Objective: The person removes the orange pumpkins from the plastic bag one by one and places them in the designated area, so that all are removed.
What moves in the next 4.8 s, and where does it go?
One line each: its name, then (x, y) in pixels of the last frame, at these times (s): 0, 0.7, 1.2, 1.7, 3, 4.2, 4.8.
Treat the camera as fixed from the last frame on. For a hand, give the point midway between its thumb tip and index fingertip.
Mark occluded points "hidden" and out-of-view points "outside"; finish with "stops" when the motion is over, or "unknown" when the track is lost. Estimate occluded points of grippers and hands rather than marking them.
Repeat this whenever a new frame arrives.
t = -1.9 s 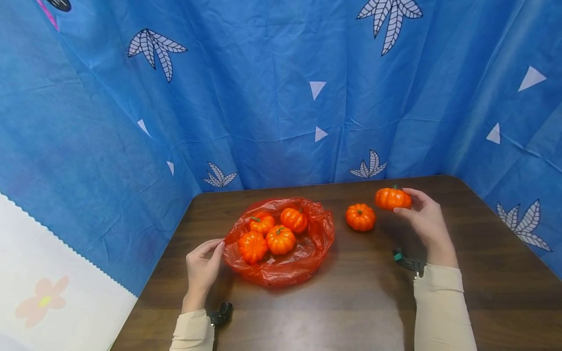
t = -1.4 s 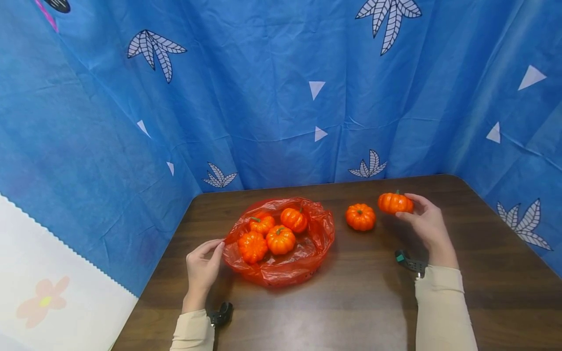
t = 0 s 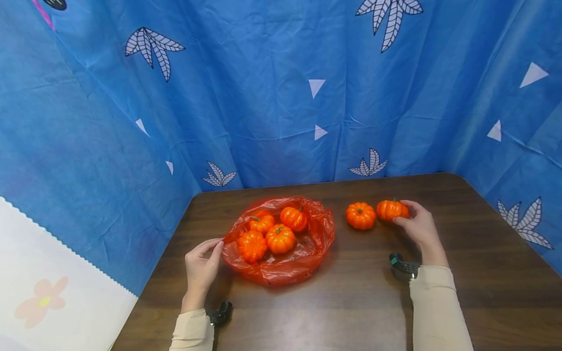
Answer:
right hand: (401, 210) (402, 208) (403, 207) (402, 209) (404, 215) (388, 195) (355, 196)

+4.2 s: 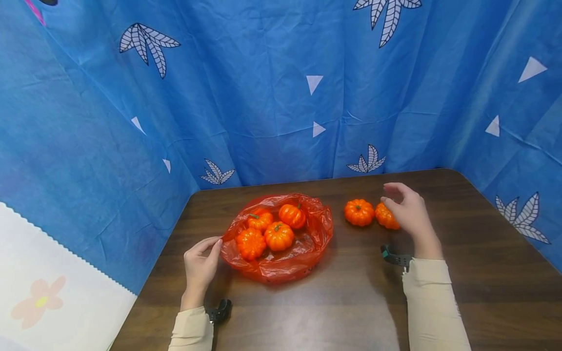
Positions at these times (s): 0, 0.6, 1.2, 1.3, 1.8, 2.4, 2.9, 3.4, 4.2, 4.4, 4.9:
right hand: (386, 191) (354, 193) (325, 200) (318, 202) (302, 207) (293, 216) (289, 224) (288, 232) (287, 240) stops

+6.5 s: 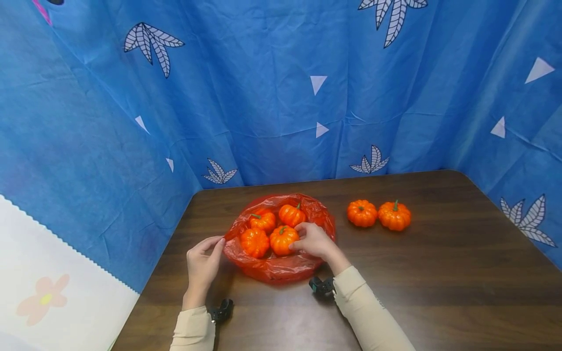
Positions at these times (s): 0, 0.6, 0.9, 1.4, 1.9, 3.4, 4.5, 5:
small orange pumpkin: (284, 241) (286, 241) (285, 242) (283, 242) (281, 241) (286, 230) (300, 216) (308, 213)
right hand: (291, 240) (292, 240) (291, 240) (289, 240) (287, 238) (294, 228) (310, 215) (318, 211)

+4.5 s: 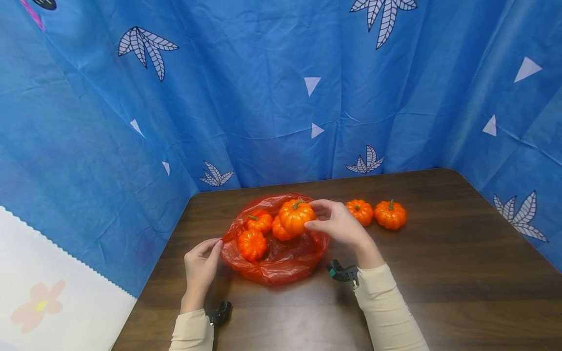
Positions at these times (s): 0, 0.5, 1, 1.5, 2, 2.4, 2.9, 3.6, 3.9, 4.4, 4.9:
small orange pumpkin: (297, 216) (304, 213) (317, 209) (330, 203) (342, 198) (352, 194) (361, 193) (378, 189) (386, 188) (402, 186) (413, 190)
right hand: (306, 215) (314, 211) (328, 207) (341, 202) (354, 197) (364, 194) (374, 192) (392, 190) (400, 189) (415, 189) (426, 193)

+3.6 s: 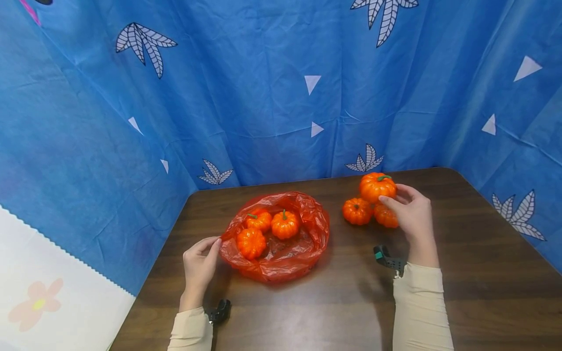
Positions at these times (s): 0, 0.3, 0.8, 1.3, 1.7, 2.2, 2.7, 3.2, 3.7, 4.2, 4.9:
small orange pumpkin: (378, 188) (385, 187) (401, 185) (413, 189) (420, 192) (423, 196) (424, 200) (425, 205) (423, 206) (421, 207) (419, 209)
right hand: (392, 188) (400, 188) (415, 188) (425, 192) (432, 195) (436, 200) (437, 204) (437, 208) (436, 210) (434, 212) (431, 214)

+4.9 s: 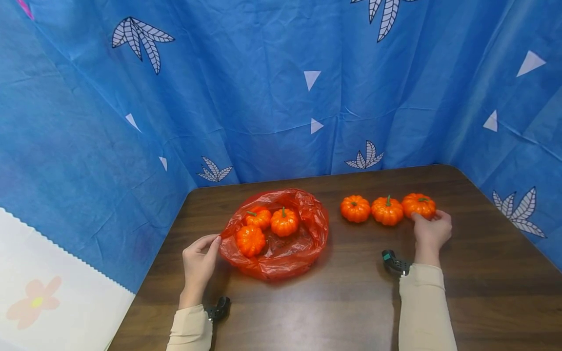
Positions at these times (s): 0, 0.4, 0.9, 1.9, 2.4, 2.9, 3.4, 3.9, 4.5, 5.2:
right hand: (431, 211) (432, 212) (441, 208) (392, 185) (369, 186) (352, 189) (330, 193) (317, 199) (302, 208) (292, 210)

